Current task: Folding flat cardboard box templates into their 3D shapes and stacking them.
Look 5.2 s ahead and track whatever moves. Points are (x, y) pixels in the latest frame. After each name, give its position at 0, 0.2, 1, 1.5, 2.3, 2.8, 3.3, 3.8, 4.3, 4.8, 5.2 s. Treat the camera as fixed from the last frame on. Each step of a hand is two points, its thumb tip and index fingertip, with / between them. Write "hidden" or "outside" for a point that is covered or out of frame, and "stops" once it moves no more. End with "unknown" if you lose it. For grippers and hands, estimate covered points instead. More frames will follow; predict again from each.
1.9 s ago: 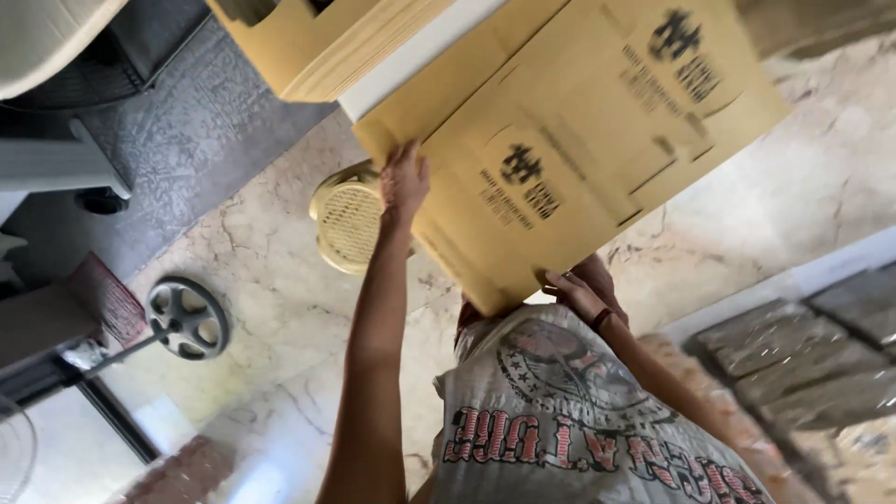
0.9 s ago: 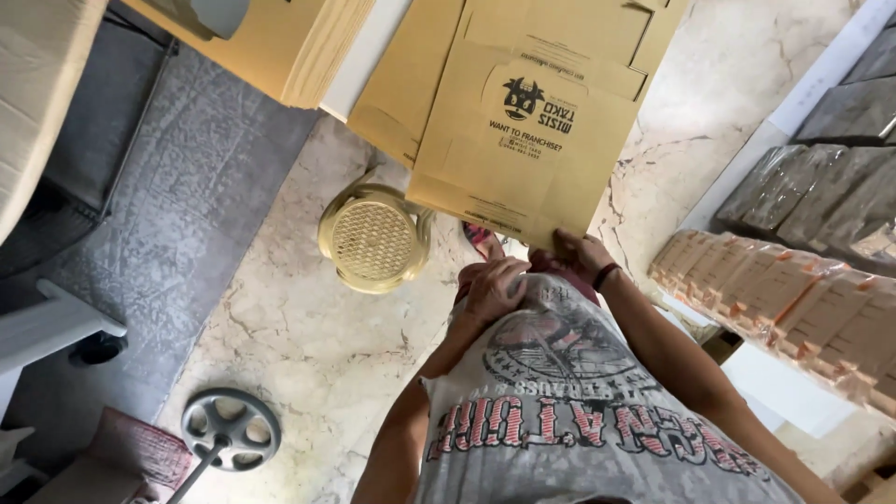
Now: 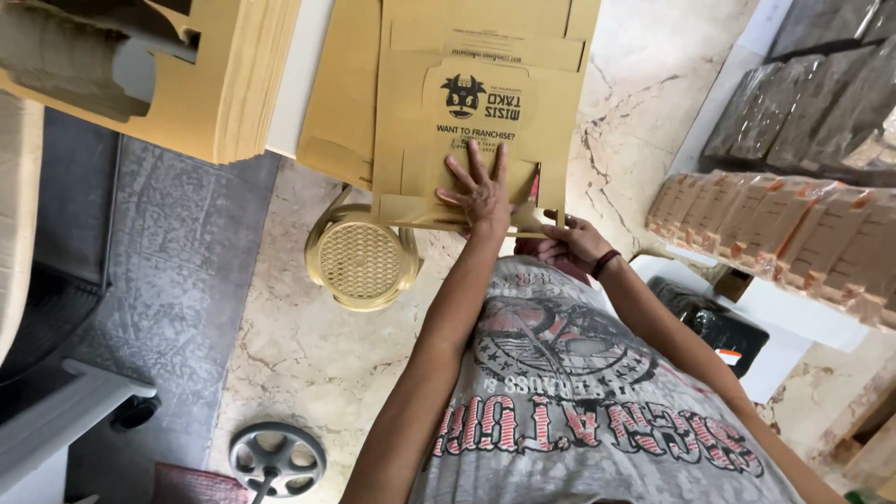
large die-cut cardboard sheet (outer frame): (483, 70) (484, 74) (483, 87) (479, 84) (483, 80) (494, 51) (562, 69) outside (466, 49) (469, 69) (455, 72)
left hand: (510, 210)/(501, 149) (512, 212)/(501, 149) (540, 150)/(486, 91) (528, 153)/(489, 94) (513, 162)/(491, 104) (438, 3)/outside outside (446, 88)/(459, 78) (535, 168)/(527, 175) (575, 95)/(573, 108) outside
right hand: (540, 231)/(544, 227) (536, 221)/(536, 222) (535, 165)/(544, 181) (539, 154)/(538, 176) (541, 161)/(542, 181) (522, 166)/(529, 175) (581, 182)/(587, 182) (764, 38)/(748, 21) outside outside outside

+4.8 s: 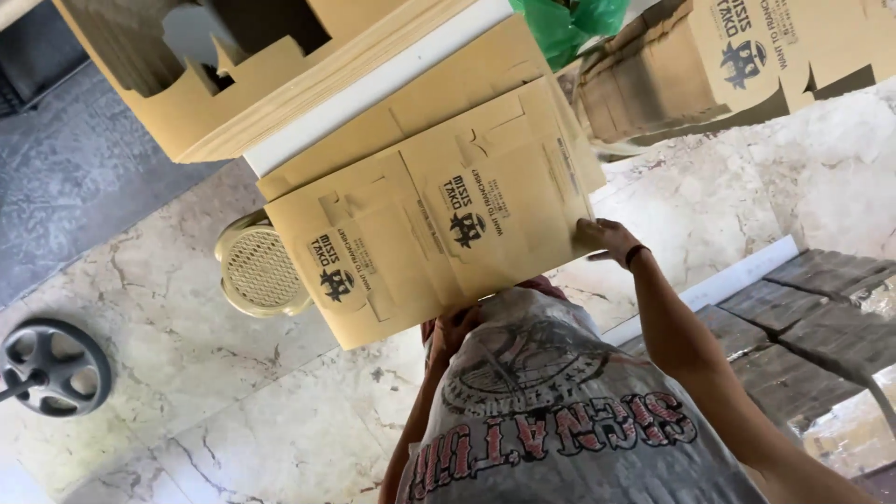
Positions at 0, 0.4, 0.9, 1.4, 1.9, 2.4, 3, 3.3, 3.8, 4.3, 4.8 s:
large die-cut cardboard sheet (outer frame): (434, 217) (428, 208) (425, 208) (434, 201) (424, 202) (432, 205) (434, 199) (441, 193) (448, 193) (453, 204) (451, 191)
left hand: (478, 300)/(476, 302) (516, 242)/(515, 237) (560, 203)/(554, 154) (552, 190)/(545, 143) (508, 94)/(513, 75) (520, 88)/(520, 82) (575, 211)/(552, 160) (569, 207)/(550, 154) (508, 224)/(536, 171) (496, 217)/(541, 184) (478, 203)/(525, 180)
right hand: (588, 222)/(594, 218) (581, 207)/(587, 210) (589, 213)/(597, 217) (587, 151)/(596, 150) (541, 128)/(533, 102) (549, 138)/(553, 115) (589, 223)/(593, 237) (589, 227)/(611, 239) (571, 228)/(553, 235) (528, 239)/(524, 239) (520, 227)/(521, 240)

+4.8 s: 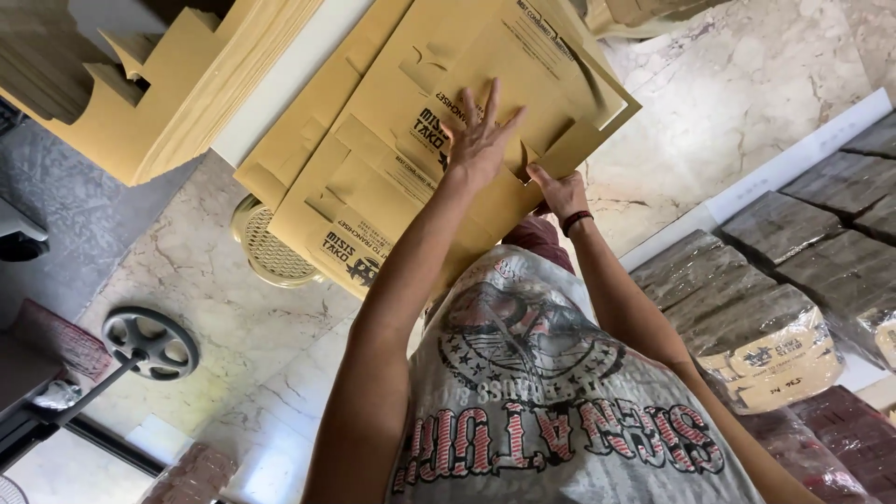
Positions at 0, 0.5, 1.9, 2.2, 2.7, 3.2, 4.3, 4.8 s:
large die-cut cardboard sheet (outer frame): (441, 140) (431, 141) (426, 163) (432, 162) (429, 162) (418, 172) (430, 160) (430, 160)
printed cardboard box template: hidden hidden hidden hidden (482, 96) (517, 79) outside outside
left hand: (473, 151)/(526, 110) (478, 158)/(522, 134) (521, 203)/(501, 142) (590, 174)/(590, 142) (596, 193)/(570, 187) (580, 216)/(549, 206) (614, 49)/(604, 20) outside
right hand: (528, 167)/(532, 181) (517, 170)/(522, 177) (612, 125)/(619, 122) (651, 106)/(626, 118) (587, 93)/(596, 95) (599, 87)/(613, 86) outside outside

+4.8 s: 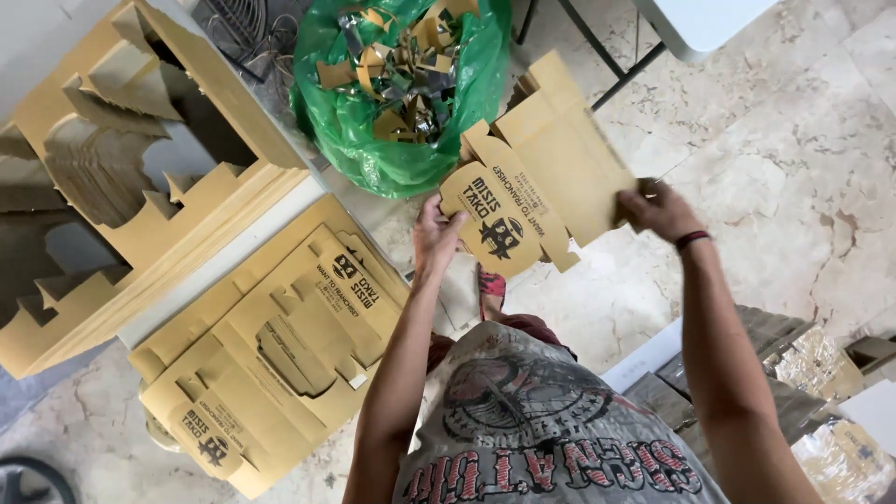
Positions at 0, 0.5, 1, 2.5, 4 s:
large die-cut cardboard sheet (outer frame): (273, 364) (273, 364) (273, 364) (286, 371) (292, 332)
left hand: (464, 215)/(439, 194) (460, 195)/(450, 170) (418, 283)/(403, 260) outside/(227, 498) (231, 450)/(216, 457)
right hand: (616, 199)/(631, 187) (598, 225)/(619, 174) (637, 204)/(664, 197) (361, 382)/(385, 374) (354, 351)/(377, 336)

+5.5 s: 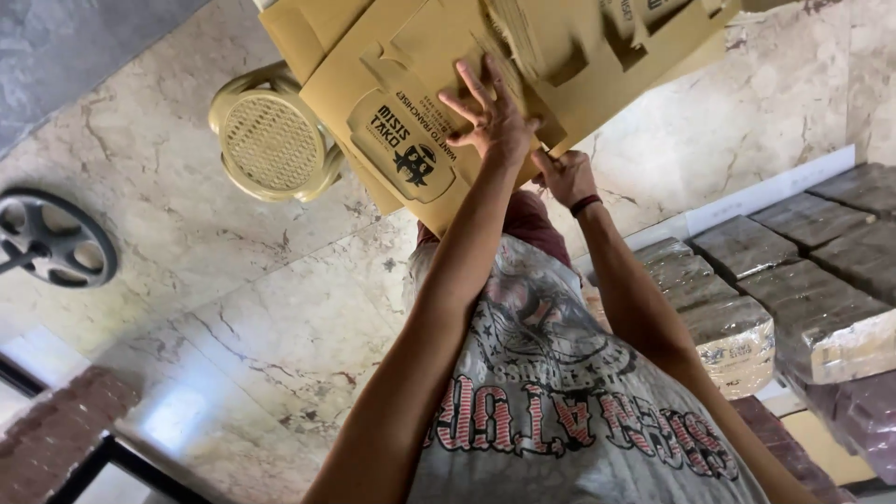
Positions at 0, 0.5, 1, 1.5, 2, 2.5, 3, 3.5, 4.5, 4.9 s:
large die-cut cardboard sheet (outer frame): (518, 63) (525, 66) (524, 67) (522, 71) (512, 68) (518, 22) (496, 33) (509, 37) (625, 74) outside
printed cardboard box template: hidden hidden hidden hidden hidden hidden (432, 102) (441, 101) (459, 74) (459, 74)
left hand: (548, 122)/(486, 58) (480, 158)/(505, 87) (456, 153)/(516, 110) (442, 138)/(490, 93) (450, 148)/(483, 100) (412, 193)/(370, 193) (416, 180)/(422, 200) (414, 193)/(402, 199) (346, 147)/(314, 119) outside
right hand: (533, 157)/(536, 178) (539, 152)/(528, 162) (491, 180)/(512, 209) (485, 161)/(518, 176) (480, 157)/(492, 166) (671, 69)/(667, 79) outside outside outside unknown

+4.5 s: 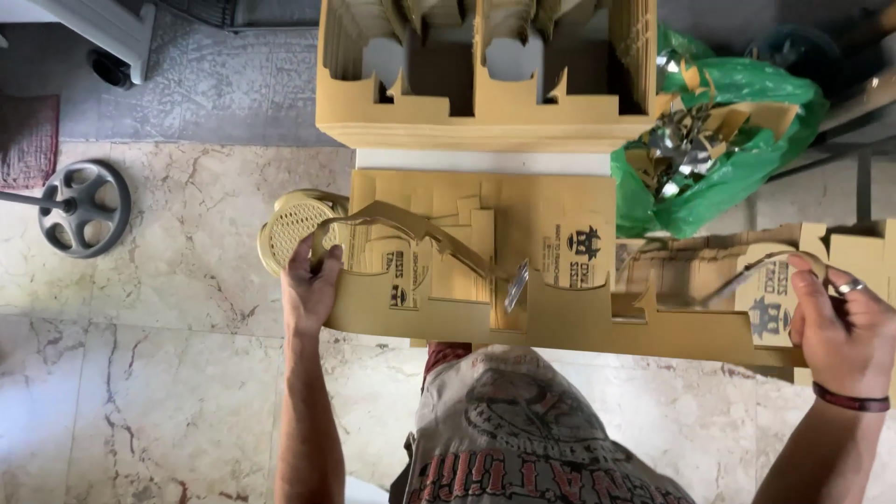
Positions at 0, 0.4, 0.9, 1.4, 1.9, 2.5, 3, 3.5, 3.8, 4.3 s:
large die-cut cardboard sheet (outer frame): (511, 301) (505, 44) (492, 55) (485, 39) (474, 116) stops
printed cardboard box template: (427, 259) (427, 259) (427, 259) (427, 259) (427, 259) (427, 259) (441, 267) (437, 262) (442, 264) (460, 287)
left hand: (336, 247)/(330, 226) outside (337, 67)/(331, 67) (362, 137)/(382, 70) (373, 82)/(342, 18) (327, 72)/(277, 45) (395, 288)/(357, 271) (437, 334)/(424, 293) (440, 276)/(438, 240) (444, 238)/(452, 229)
right hand: (803, 268)/(795, 252) outside/(854, 17) (652, 86)/(670, 79) (600, 139)/(608, 89) (606, 105)/(637, 69) (659, 95)/(691, 89) (492, 302)/(510, 271) (478, 298)/(484, 259) (482, 337)/(492, 331) (477, 327)/(492, 337)

